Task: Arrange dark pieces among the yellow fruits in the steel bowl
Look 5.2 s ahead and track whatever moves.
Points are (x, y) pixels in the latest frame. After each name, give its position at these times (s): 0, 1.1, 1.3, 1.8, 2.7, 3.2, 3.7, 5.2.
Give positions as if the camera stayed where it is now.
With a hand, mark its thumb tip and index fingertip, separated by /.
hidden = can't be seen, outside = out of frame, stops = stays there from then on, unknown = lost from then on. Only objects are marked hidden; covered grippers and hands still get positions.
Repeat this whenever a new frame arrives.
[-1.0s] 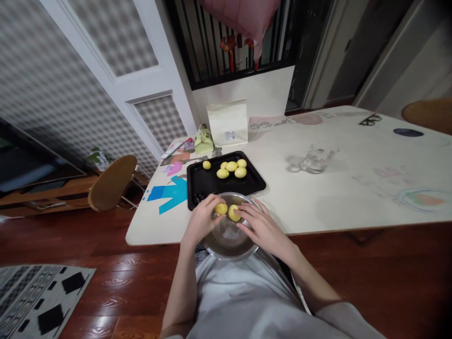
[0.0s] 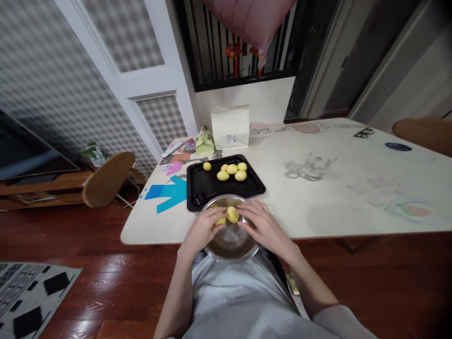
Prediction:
yellow lemon: (220, 220) (220, 230) (220, 230) (219, 231) (224, 234) (225, 239) stops
yellow lemon: (240, 175) (241, 178) (243, 178) (242, 222) (238, 227) (238, 228) (239, 228) (239, 236)
yellow lemon: (207, 167) (207, 167) (207, 167) (207, 167) (207, 167) (208, 166) (207, 168) (221, 224)
left hand: (223, 224)/(231, 216) (223, 224)/(238, 217) (224, 224)/(238, 216) (225, 224)/(237, 216) (230, 228)/(237, 219) (205, 175)/(213, 169) (206, 170)/(211, 166) (226, 228)/(232, 218)
right hand: (240, 219)/(233, 211) (246, 181)/(236, 180) (248, 183)/(238, 179) (250, 228)/(240, 218) (242, 226)/(236, 221) (240, 223)/(237, 224) (242, 225)/(238, 227) (247, 212)/(241, 212)

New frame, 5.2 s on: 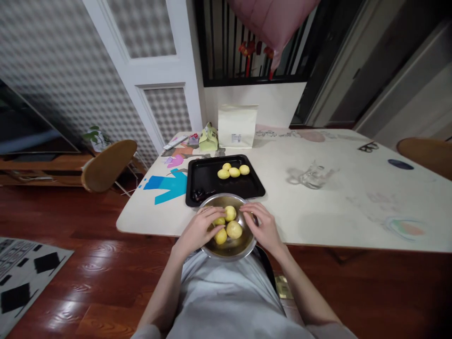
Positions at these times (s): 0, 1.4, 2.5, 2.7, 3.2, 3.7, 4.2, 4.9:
yellow lemon: (244, 169) (243, 212) (235, 219) stops
yellow lemon: (234, 172) (234, 172) (234, 172) (234, 172) (234, 172) (235, 174) (231, 187) (224, 222)
left hand: (223, 226)/(230, 217) (225, 227)/(234, 215) (227, 237)/(235, 233) (227, 235)/(236, 232) (225, 195)/(233, 186) (231, 179)/(238, 171) (230, 194)/(233, 180) (228, 232)/(231, 214)
right hand: (245, 212)/(240, 212) (246, 219)/(237, 207) (242, 221)/(235, 218) (240, 224)/(231, 221) (240, 224)/(230, 221) (241, 224)/(231, 222) (241, 224)/(231, 222) (244, 224)/(231, 214)

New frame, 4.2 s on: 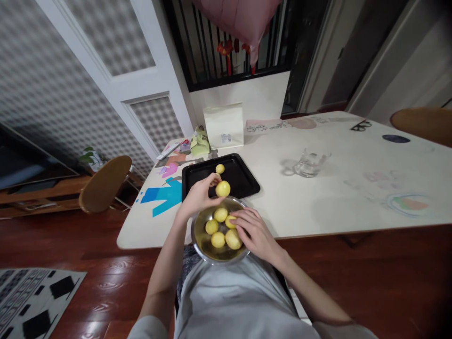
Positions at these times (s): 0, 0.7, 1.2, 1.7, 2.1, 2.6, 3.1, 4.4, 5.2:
yellow lemon: (223, 189) (221, 226) (221, 225) (222, 225) (222, 225) (222, 225) stops
left hand: (223, 197)/(224, 182) (226, 235)/(226, 216) (223, 233)/(224, 220) (224, 233)/(225, 218) (224, 233)/(224, 220) (223, 233)/(225, 217) (222, 232)/(220, 223) unknown
right hand: (238, 225)/(228, 224) (241, 224)/(227, 217) (242, 224)/(230, 219) (242, 224)/(230, 219) (240, 225)/(226, 219) (238, 227)/(219, 213) (235, 230)/(220, 210) (230, 210)/(223, 196) (222, 185)/(215, 177)

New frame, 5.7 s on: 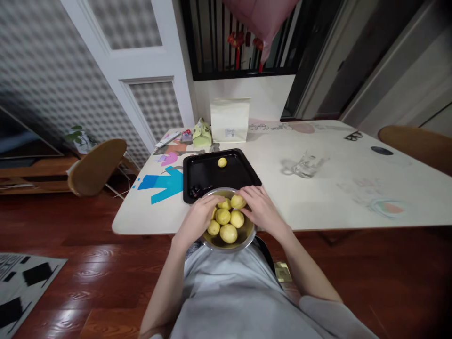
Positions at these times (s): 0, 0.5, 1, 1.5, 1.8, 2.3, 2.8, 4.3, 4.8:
yellow lemon: (222, 162) (222, 162) (222, 162) (222, 162) (222, 162) (222, 162) (222, 162) (237, 205) (241, 205)
left hand: (214, 206)/(228, 203) (215, 211)/(235, 196) (214, 209)/(230, 202) (215, 209)/(224, 200) (215, 209)/(232, 195) (217, 208)/(231, 203) (214, 194)/(228, 185) (239, 211)/(250, 203) (216, 206)/(222, 200)
right hand: (241, 205)/(234, 197) (241, 209)/(231, 194) (240, 210)/(233, 198) (239, 211)/(229, 201) (236, 214)/(231, 208) (237, 222)/(235, 216) (239, 216)/(238, 215) (248, 214)/(241, 211) (247, 226)/(235, 223)

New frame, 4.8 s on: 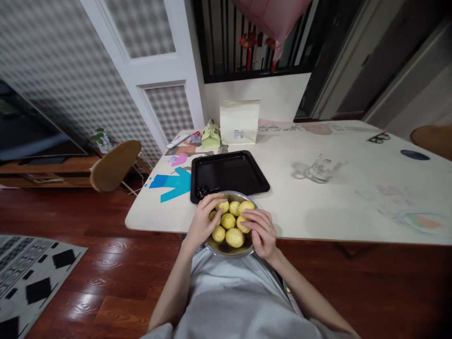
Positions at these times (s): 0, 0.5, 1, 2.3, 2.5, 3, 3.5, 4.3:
bunch of dark grapes: (203, 192) (203, 192) (205, 188) (204, 187) (207, 202) (212, 213) (203, 209) (211, 213)
left hand: (221, 208)/(228, 203) (201, 191)/(205, 188) (212, 194)/(211, 187) (212, 183)/(213, 183) (219, 198)/(219, 196) (225, 211)/(224, 211) (212, 202)/(213, 205) (220, 207)/(221, 207)
right hand: (253, 230)/(240, 226) (256, 228)/(243, 226) (256, 228)/(243, 227) (252, 228)/(243, 227) (247, 224)/(239, 222) (224, 226)/(221, 219) (218, 224)/(212, 218) (237, 210)/(231, 209)

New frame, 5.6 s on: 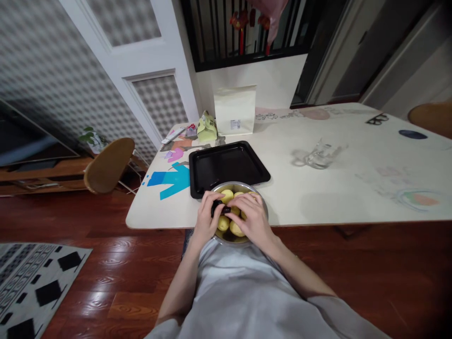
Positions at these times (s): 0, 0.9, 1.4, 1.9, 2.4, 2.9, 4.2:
dark grape: (227, 210) (228, 202) (229, 201) (229, 200) hidden hidden hidden
left hand: (222, 204)/(225, 198) (222, 203)/(223, 197) (223, 204)/(227, 198) (225, 204)/(225, 201) (227, 207)/(228, 197) (230, 210)/(233, 197) (224, 209)/(223, 202)
right hand: (227, 210)/(227, 208) (232, 204)/(225, 199) (229, 208)/(226, 206) (246, 214)/(243, 211) (240, 210)/(229, 203) (234, 210)/(226, 208) (232, 213)/(223, 204)

